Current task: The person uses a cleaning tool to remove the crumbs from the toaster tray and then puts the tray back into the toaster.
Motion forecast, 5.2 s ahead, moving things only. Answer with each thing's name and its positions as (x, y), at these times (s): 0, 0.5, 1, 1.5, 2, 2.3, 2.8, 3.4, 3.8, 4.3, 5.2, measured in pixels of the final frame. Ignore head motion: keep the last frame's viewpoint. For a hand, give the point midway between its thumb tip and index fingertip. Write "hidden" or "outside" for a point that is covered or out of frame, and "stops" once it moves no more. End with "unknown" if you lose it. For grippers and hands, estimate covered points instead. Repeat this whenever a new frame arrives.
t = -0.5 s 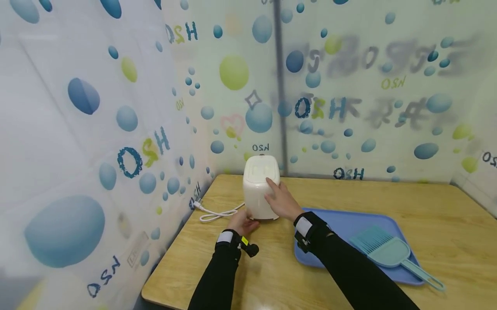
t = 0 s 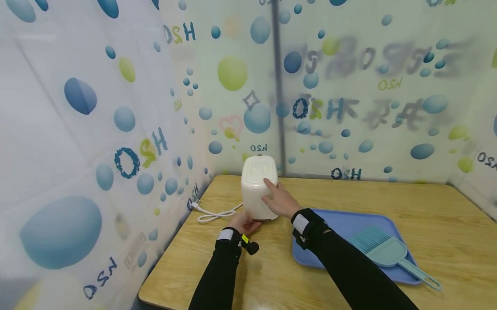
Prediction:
grey metal crumb tray: (262, 220) (263, 221) (264, 221) (262, 224) (260, 226) (261, 227) (262, 230) (263, 237) (268, 239) (271, 241) (302, 214)
left hand: (260, 218) (260, 221) (260, 220) (260, 225) (259, 228) (260, 229) (259, 236) (259, 247) (266, 255) (269, 261) (295, 229)
right hand: (270, 187) (270, 188) (270, 188) (284, 220) (277, 228) (278, 229) (277, 236) (278, 250) (286, 255) (287, 261) (314, 233)

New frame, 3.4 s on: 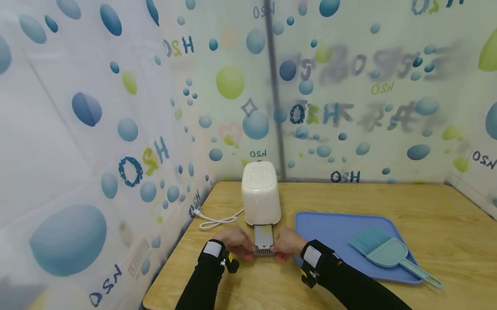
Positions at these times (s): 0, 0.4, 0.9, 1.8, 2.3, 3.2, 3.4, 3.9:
grey metal crumb tray: (264, 239) (269, 242) (271, 243) (301, 216) (308, 199) (319, 205) (318, 206) (315, 207)
left hand: (261, 250) (267, 258) (270, 263) (295, 231) (300, 209) (300, 203) (297, 204) (295, 205)
right hand: (279, 252) (287, 257) (288, 263) (313, 234) (315, 216) (320, 220) (352, 225) (412, 241)

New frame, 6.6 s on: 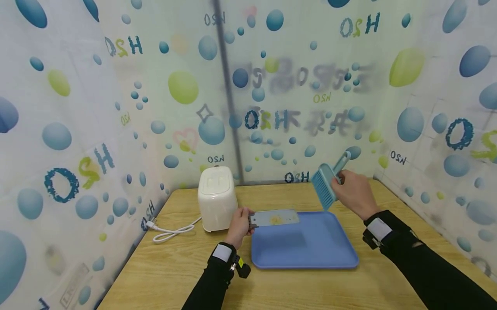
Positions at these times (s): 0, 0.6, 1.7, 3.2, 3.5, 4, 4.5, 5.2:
light blue hand brush: (328, 181) (294, 177) (268, 201) (294, 204) (297, 204) (301, 203) (306, 204) (307, 194)
right hand: (341, 181) (306, 173) (283, 198) (304, 200) (308, 200) (313, 199) (318, 199) (319, 191)

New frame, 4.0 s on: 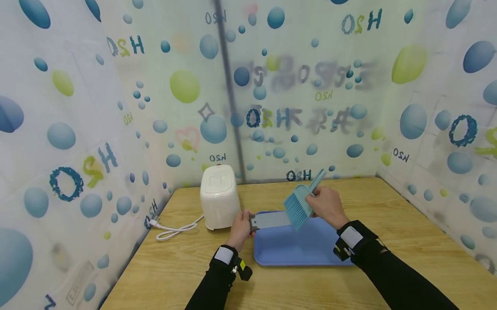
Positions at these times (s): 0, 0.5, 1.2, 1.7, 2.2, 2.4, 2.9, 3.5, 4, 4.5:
grey metal crumb tray: (274, 220) (274, 220) (274, 219) (275, 219) (278, 220) (279, 220) (279, 222) (280, 223) (266, 225) (269, 224)
light blue hand brush: (302, 201) (307, 201) (307, 192) (291, 188) (272, 196) (270, 200) (270, 205) (274, 207) (279, 208) (288, 207)
right hand: (315, 198) (320, 197) (321, 189) (303, 184) (284, 192) (282, 196) (282, 202) (287, 203) (293, 204) (302, 204)

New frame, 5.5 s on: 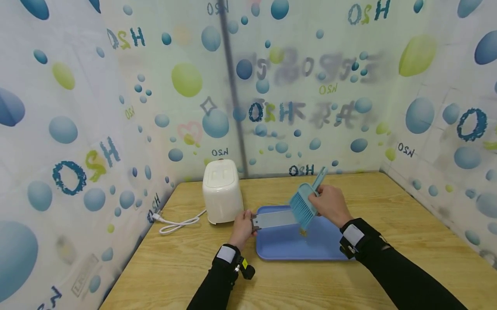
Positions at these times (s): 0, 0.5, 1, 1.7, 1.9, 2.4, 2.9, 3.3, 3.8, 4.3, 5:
light blue hand brush: (306, 201) (307, 197) (306, 185) (278, 188) (272, 193) (269, 202) (273, 206) (276, 205) (282, 202) (282, 204) (291, 204)
right hand: (319, 197) (319, 191) (319, 180) (289, 182) (282, 188) (279, 197) (284, 201) (287, 198) (293, 192) (288, 190) (299, 191)

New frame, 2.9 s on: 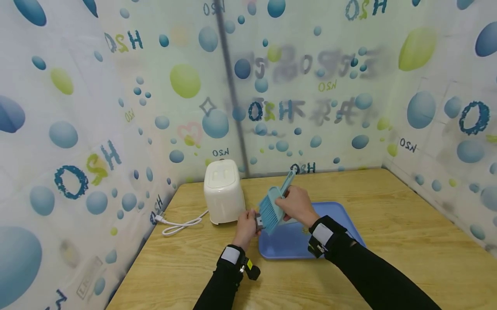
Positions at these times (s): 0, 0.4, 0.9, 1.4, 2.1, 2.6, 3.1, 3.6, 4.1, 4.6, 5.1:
grey metal crumb tray: (283, 220) (284, 219) (268, 220) (269, 220) (271, 219) (274, 219) (276, 218) (276, 217) (277, 218) (277, 217) (281, 218)
light blue hand brush: (274, 205) (277, 204) (283, 201) (283, 203) (292, 203) (298, 202) (303, 200) (302, 201) (304, 202) (307, 189) (288, 190)
right hand: (285, 200) (288, 197) (294, 191) (288, 189) (300, 189) (306, 188) (310, 188) (312, 188) (313, 190) (319, 173) (301, 173)

